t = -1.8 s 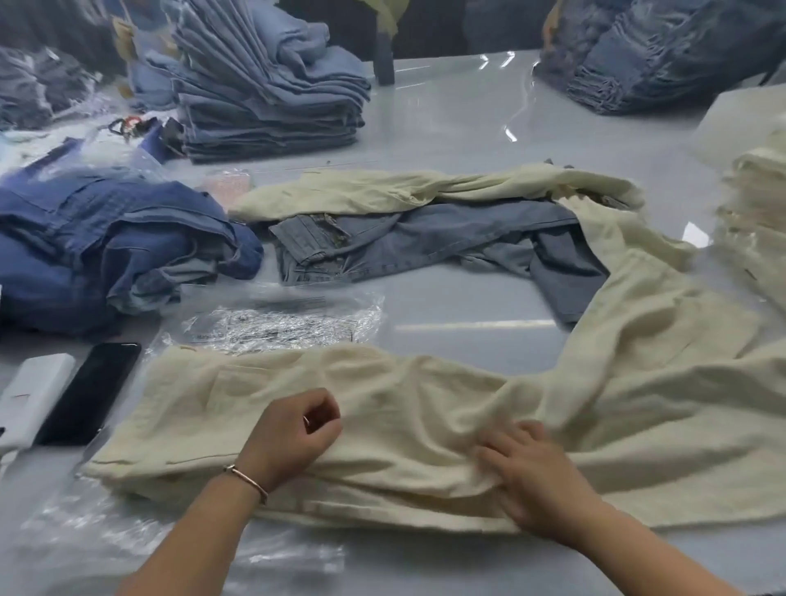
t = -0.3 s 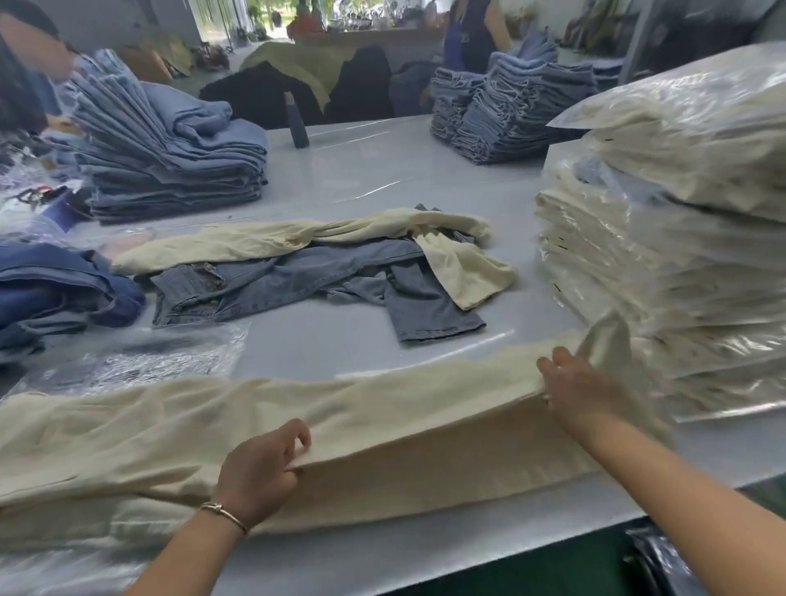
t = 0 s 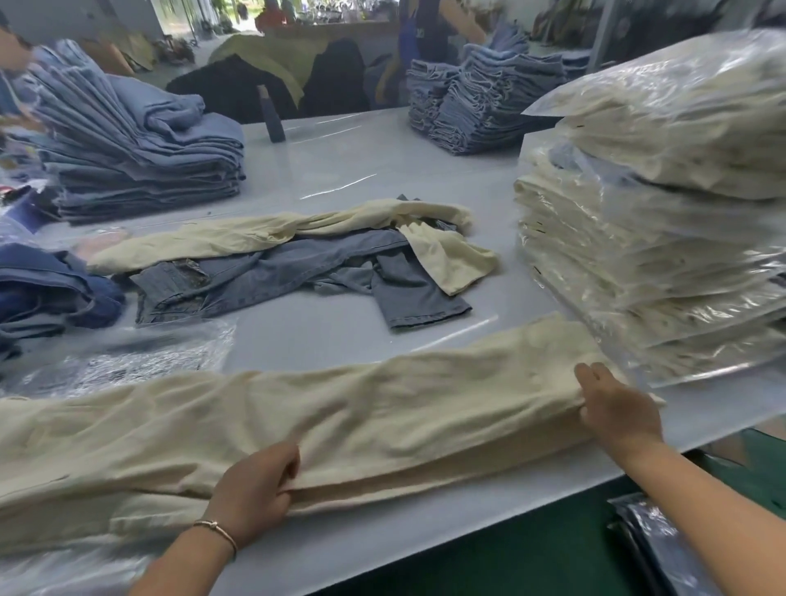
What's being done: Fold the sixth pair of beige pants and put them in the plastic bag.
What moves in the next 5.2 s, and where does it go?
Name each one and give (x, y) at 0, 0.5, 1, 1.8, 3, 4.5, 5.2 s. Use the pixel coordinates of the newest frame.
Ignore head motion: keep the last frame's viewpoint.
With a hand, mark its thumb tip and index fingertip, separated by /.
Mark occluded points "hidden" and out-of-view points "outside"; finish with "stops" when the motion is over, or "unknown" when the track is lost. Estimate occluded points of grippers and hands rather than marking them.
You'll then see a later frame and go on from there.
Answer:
beige pants: (301, 436) (317, 442) (391, 408) (376, 383) (307, 401) (271, 416) (362, 392)
left hand: (278, 492)/(289, 475) (287, 413)/(286, 421) (302, 386)/(312, 370) (299, 381)/(263, 358) outside (40, 469)/(51, 428) (365, 392)/(356, 364)
right hand: (602, 417)/(584, 388) (604, 374)/(593, 380) (555, 333)/(548, 326) (552, 274)/(544, 272) (281, 464)/(285, 462) (321, 496)/(296, 491) (545, 394)/(539, 369)

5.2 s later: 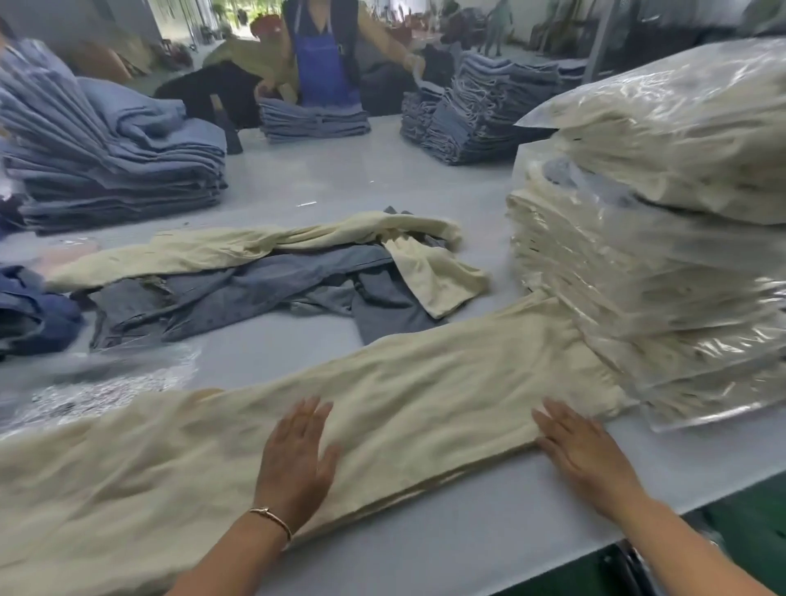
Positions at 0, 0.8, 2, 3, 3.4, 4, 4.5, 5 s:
beige pants: (332, 436) (439, 394) (420, 380) (438, 377) (387, 392) (230, 463) (158, 490) (189, 490)
left hand: (333, 439)/(328, 401) (553, 408)/(547, 382) (573, 323)/(574, 336) (606, 337)/(584, 343) (570, 326)/(556, 342) (226, 398)/(236, 406) (197, 435)/(197, 449) (28, 504)/(29, 505)
right hand: (539, 437)/(533, 406) (599, 382)/(609, 384) (611, 382)/(611, 389) (603, 373)/(608, 373) (553, 369)/(551, 348) (352, 455)/(328, 424) (410, 502)/(372, 469) (176, 461)/(189, 407)

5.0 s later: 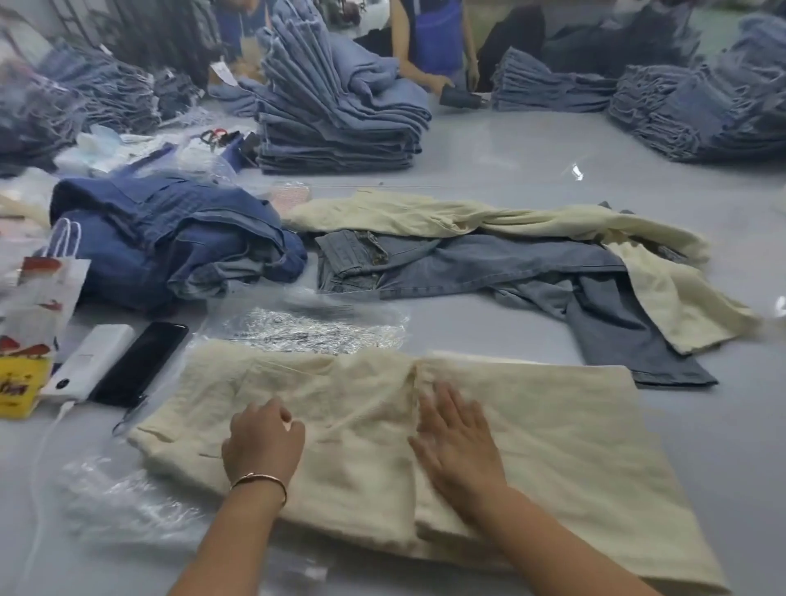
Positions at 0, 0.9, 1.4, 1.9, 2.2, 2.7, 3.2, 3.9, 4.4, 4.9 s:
beige pants: (424, 461) (421, 452) (538, 471) (577, 464) (582, 466) (556, 464) (541, 455) stops
clear plastic bag: (307, 329) (307, 329) (307, 329) (307, 329) (307, 329) (307, 329) (307, 329) (307, 329) (307, 329) (269, 395)
left hand: (292, 420)/(291, 421) (192, 422)/(154, 446) (463, 355)/(467, 316) (501, 409)/(484, 381) (446, 393)/(431, 381) (444, 427)/(410, 428) (448, 422)/(420, 442) (446, 395)/(426, 367) (387, 451)/(390, 423) (282, 544)/(292, 539)
right hand: (413, 428)/(427, 379) (405, 439)/(422, 389) (549, 301)/(478, 330) (662, 453)/(658, 429) (673, 467)/(673, 430) (463, 363)/(456, 350) (457, 339)/(465, 341) (508, 338)/(492, 317) (542, 434)/(520, 401) (480, 472)/(466, 425)

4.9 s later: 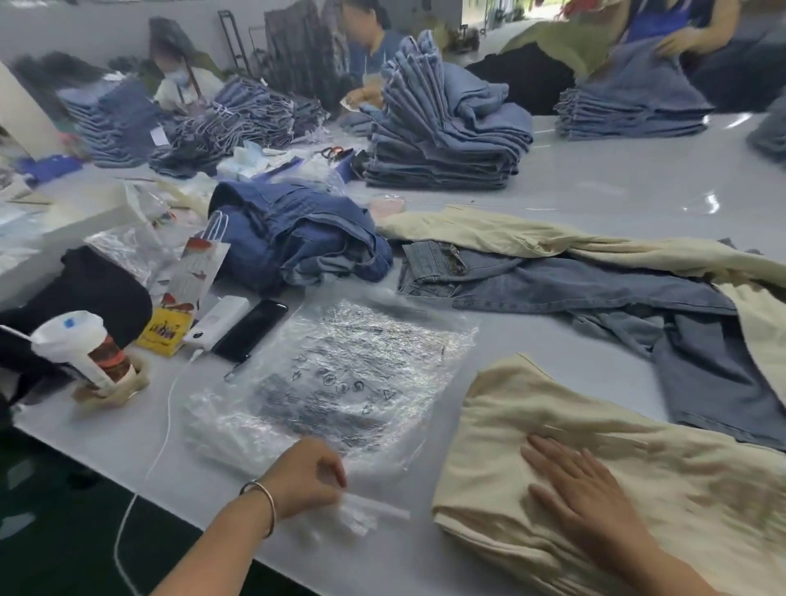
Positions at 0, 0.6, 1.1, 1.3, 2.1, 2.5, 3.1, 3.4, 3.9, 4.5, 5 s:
beige pants: (602, 485) (605, 506) (607, 502) (618, 504) (607, 444) (599, 454) (648, 491) (679, 521) stops
clear plastic bag: (344, 375) (352, 378) (359, 373) (348, 375) (352, 371) (344, 368) (359, 383) (370, 380) (379, 370) (387, 366) (374, 371)
left hand: (337, 493)/(346, 490) (335, 441)/(329, 444) (472, 412)/(475, 413) (496, 443)/(506, 438) (503, 423)/(504, 418) (458, 397)/(457, 400) (500, 409)/(503, 401) (548, 441)/(553, 441) (520, 451)/(510, 452) (463, 481)/(441, 464) (449, 381)/(443, 392)
right hand: (525, 483)/(519, 435) (517, 475)/(519, 436) (550, 575)/(541, 462) (581, 553)/(564, 516) (594, 445)/(595, 363) (596, 464)/(592, 421) (593, 504)/(615, 404) (563, 398)/(564, 442) (578, 401)/(575, 419) (537, 383)/(545, 404) (614, 429)/(658, 379)

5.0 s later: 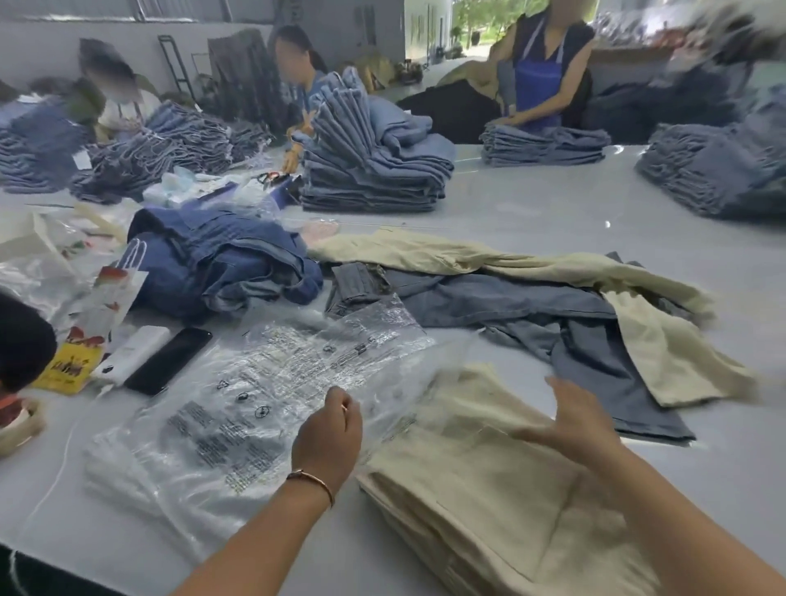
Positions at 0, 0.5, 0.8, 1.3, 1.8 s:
beige pants: (504, 485) (524, 503) (520, 514) (514, 501) (519, 420)
clear plastic bag: (301, 393) (306, 395) (292, 396) (275, 392) (291, 400)
left hand: (355, 397)/(350, 407) (418, 446)/(397, 457) (407, 442)/(393, 455) (357, 396)/(361, 408) (381, 446)/(385, 458)
right hand: (507, 429)/(547, 379) (519, 456)/(530, 437) (453, 568)/(476, 426) (501, 508)/(487, 424) (507, 427)/(500, 370)

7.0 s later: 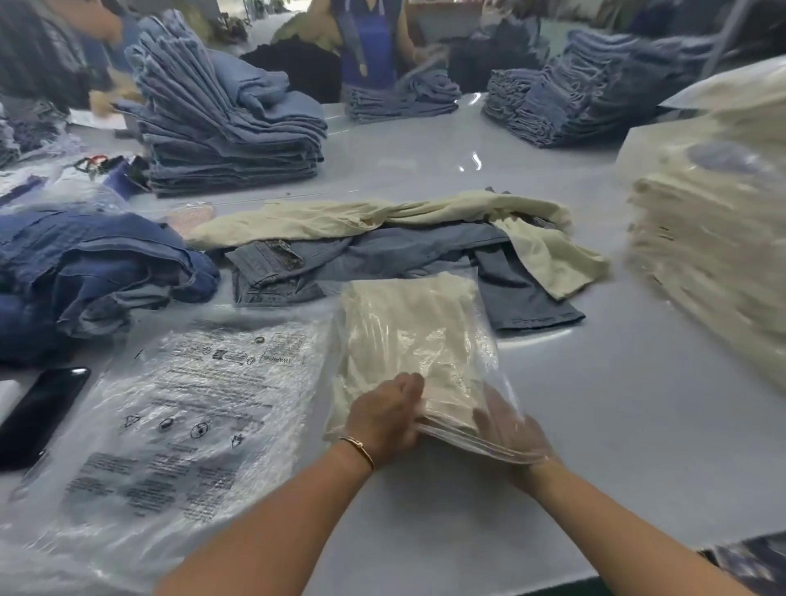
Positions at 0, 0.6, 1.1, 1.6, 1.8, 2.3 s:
beige pants: (411, 356) (427, 359) (427, 368) (429, 374) stops
clear plastic bag: (415, 365) (436, 365) (438, 375) (436, 385) (429, 389) (424, 390)
left hand: (418, 411)/(415, 388) (459, 480)/(450, 435) (356, 494)/(361, 452) (340, 494)/(331, 506) (333, 501)/(326, 515) (320, 488)/(313, 507)
right hand: (472, 410)/(474, 383) (544, 463)/(535, 449) (539, 468)/(501, 432) (367, 528)/(371, 540) (335, 503)/(332, 520) (354, 487)/(353, 501)

